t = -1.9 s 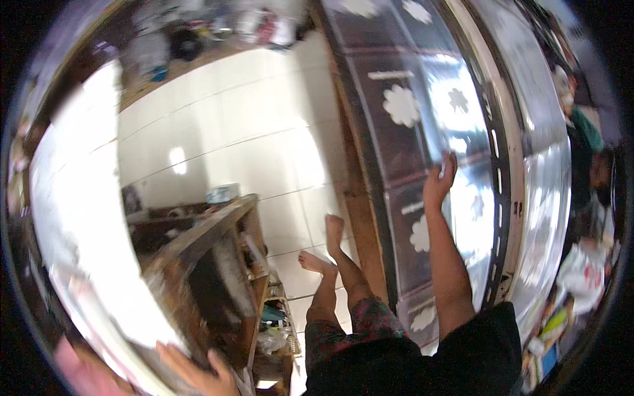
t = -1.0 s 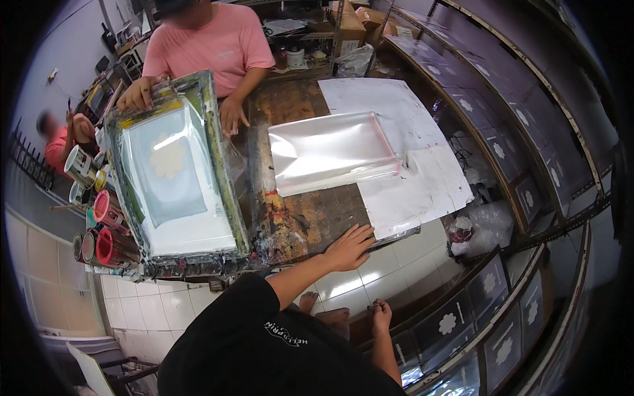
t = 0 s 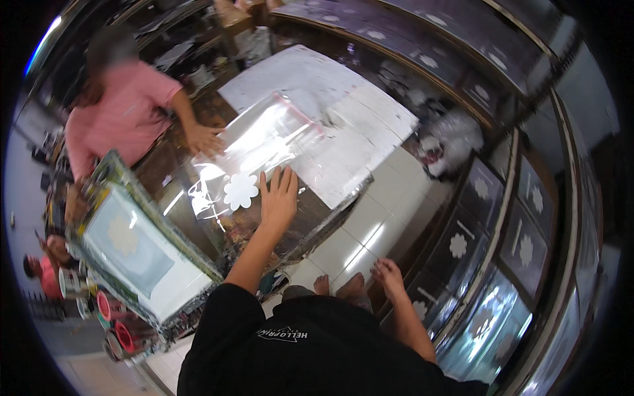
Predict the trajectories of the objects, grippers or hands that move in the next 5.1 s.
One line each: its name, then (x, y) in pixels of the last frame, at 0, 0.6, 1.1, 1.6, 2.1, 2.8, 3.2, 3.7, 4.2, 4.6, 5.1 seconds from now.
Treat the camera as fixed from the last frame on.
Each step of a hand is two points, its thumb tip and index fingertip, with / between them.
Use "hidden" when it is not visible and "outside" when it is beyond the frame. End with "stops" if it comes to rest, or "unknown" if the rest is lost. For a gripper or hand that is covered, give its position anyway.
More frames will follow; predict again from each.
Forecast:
clear plastic bag with white flower print: (241, 191) (368, 240) (398, 266) (427, 227) (449, 245) (456, 252) (456, 249) (459, 244) stops
left hand: (292, 191)/(292, 175) (380, 290)/(401, 281) (356, 240)/(369, 214) (328, 218)/(329, 187) (324, 215)/(321, 186) unknown
right hand: (379, 264)/(378, 261) (415, 256)/(414, 246) (436, 277)/(442, 261) (450, 253)/(462, 248) (450, 281)/(455, 289) (447, 296)/(446, 298) (440, 290)/(452, 297) (431, 278)/(439, 273) (422, 276)/(429, 270) (369, 286)/(372, 281) (368, 312)/(369, 309)

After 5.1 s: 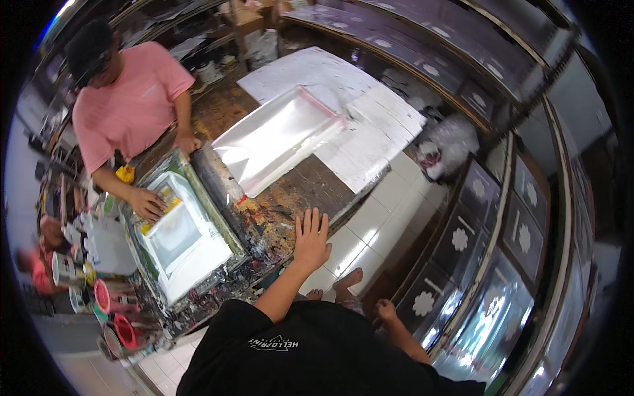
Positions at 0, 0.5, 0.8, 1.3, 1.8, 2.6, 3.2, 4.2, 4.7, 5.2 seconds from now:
clear plastic bag with white flower print: hidden hidden hidden hidden (250, 146) (333, 204) (367, 276) (451, 330) stops
left hand: (330, 244)/(322, 216) (327, 242)/(322, 212) (331, 243)/(325, 213) (336, 239)/(326, 213) (314, 176)/(313, 142) (378, 259)/(391, 243) (362, 339)/(377, 324) (282, 339)/(284, 328) stops
right hand: (376, 305)/(376, 302) (366, 310)/(369, 308) (368, 316)/(371, 313) (374, 290)/(375, 287) (377, 301)/(378, 299) (403, 237)/(401, 225) (400, 297)/(405, 287) (434, 364)/(436, 364) (435, 370)/(437, 369) (437, 362)/(442, 367)

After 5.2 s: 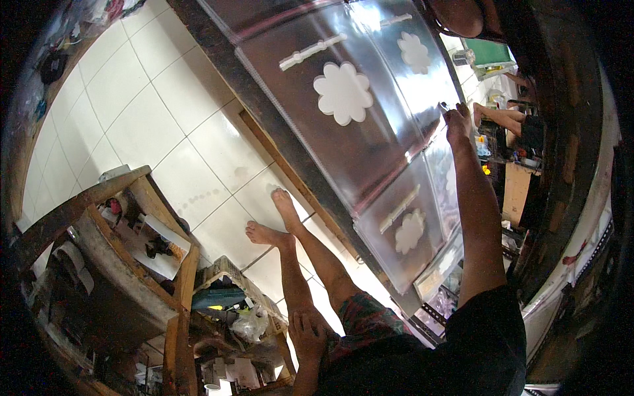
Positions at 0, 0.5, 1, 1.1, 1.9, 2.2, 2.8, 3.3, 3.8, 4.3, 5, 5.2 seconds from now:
clear plastic bag with white flower print: hidden hidden hidden hidden hidden hidden hidden hidden hidden hidden (233, 329) (249, 249)
left hand: (319, 326)/(303, 315) (319, 326)/(302, 315) (317, 326)/(301, 315) (319, 325)/(302, 314) (268, 370)/(244, 352) outside outside unknown
right hand: (449, 107)/(458, 103) (451, 116)/(462, 104) (441, 122)/(439, 110) (434, 122)/(434, 109) (316, 217)/(311, 215) (317, 205)/(309, 198) (243, 165)/(238, 161) (207, 162)/(200, 163) (162, 231)/(161, 220) outside/(122, 362) (364, 271)/(329, 217) (355, 188)/(339, 131)

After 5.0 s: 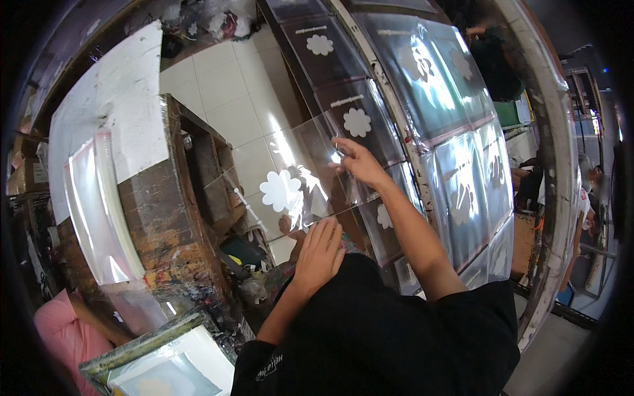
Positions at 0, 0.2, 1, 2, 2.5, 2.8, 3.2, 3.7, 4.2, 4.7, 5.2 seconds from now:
clear plastic bag with white flower print: (280, 190) (297, 172) (356, 125) stops
left hand: (342, 250)/(336, 225) (322, 265)/(314, 250) (312, 287)/(307, 282) (313, 285)/(308, 281) (314, 285)/(309, 281) (314, 285)/(308, 281) (313, 282)/(308, 277) (291, 239)/(282, 229) (197, 212)/(170, 206) (193, 206)/(170, 202) (194, 203)/(171, 199)
right hand: (341, 161)/(333, 142) (347, 149)/(345, 130) (386, 165)/(391, 165) (384, 166)/(393, 164) (382, 170)/(390, 161) (369, 171)/(371, 160) (368, 169)/(370, 158) (307, 197)/(303, 193) (314, 159)/(312, 154) (309, 150)/(307, 147) (304, 121)/(302, 119)

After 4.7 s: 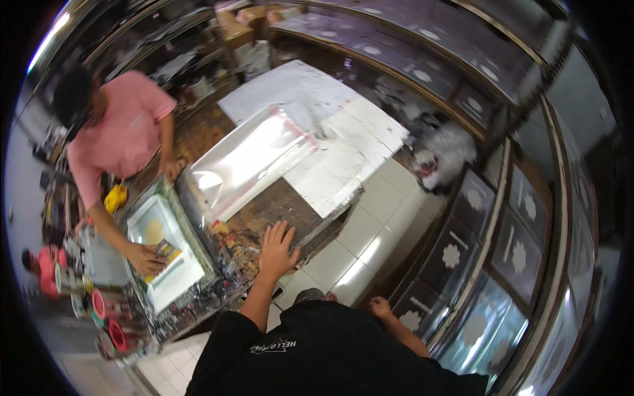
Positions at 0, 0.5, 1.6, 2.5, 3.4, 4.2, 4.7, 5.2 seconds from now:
clear plastic bag with white flower print: hidden hidden hidden (260, 204) (302, 339) (382, 385) outside outside
left hand: (296, 248)/(292, 228) (299, 247)/(294, 228) (294, 245)/(286, 227) (316, 226)/(319, 206) (261, 378)/(275, 370) (227, 372)/(231, 362) stops
right hand: (370, 302)/(371, 299) (391, 286)/(391, 282) (382, 285)/(382, 282) (381, 272)/(377, 262) (320, 370)/(329, 360) outside outside outside

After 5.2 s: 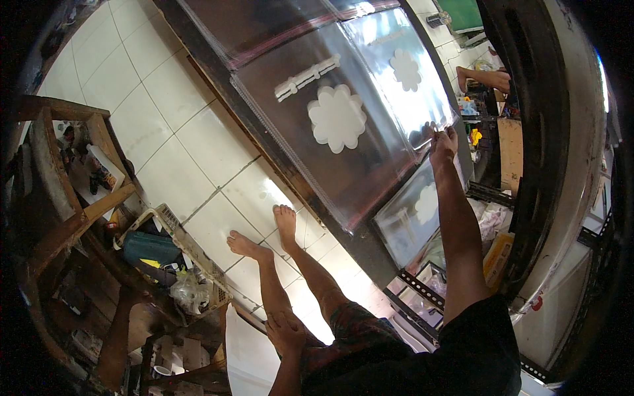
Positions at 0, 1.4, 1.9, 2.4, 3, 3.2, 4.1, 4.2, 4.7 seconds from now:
left hand: (295, 321)/(276, 312) (279, 321)/(263, 305) (84, 293)/(60, 277) unknown
right hand: (437, 132)/(448, 124) (288, 202)/(279, 193) (238, 131)/(233, 129) (167, 66)/(164, 66) (158, 42)/(159, 43) (124, 56)/(126, 57) (165, 59)/(170, 60) (128, 70)/(133, 66) unknown

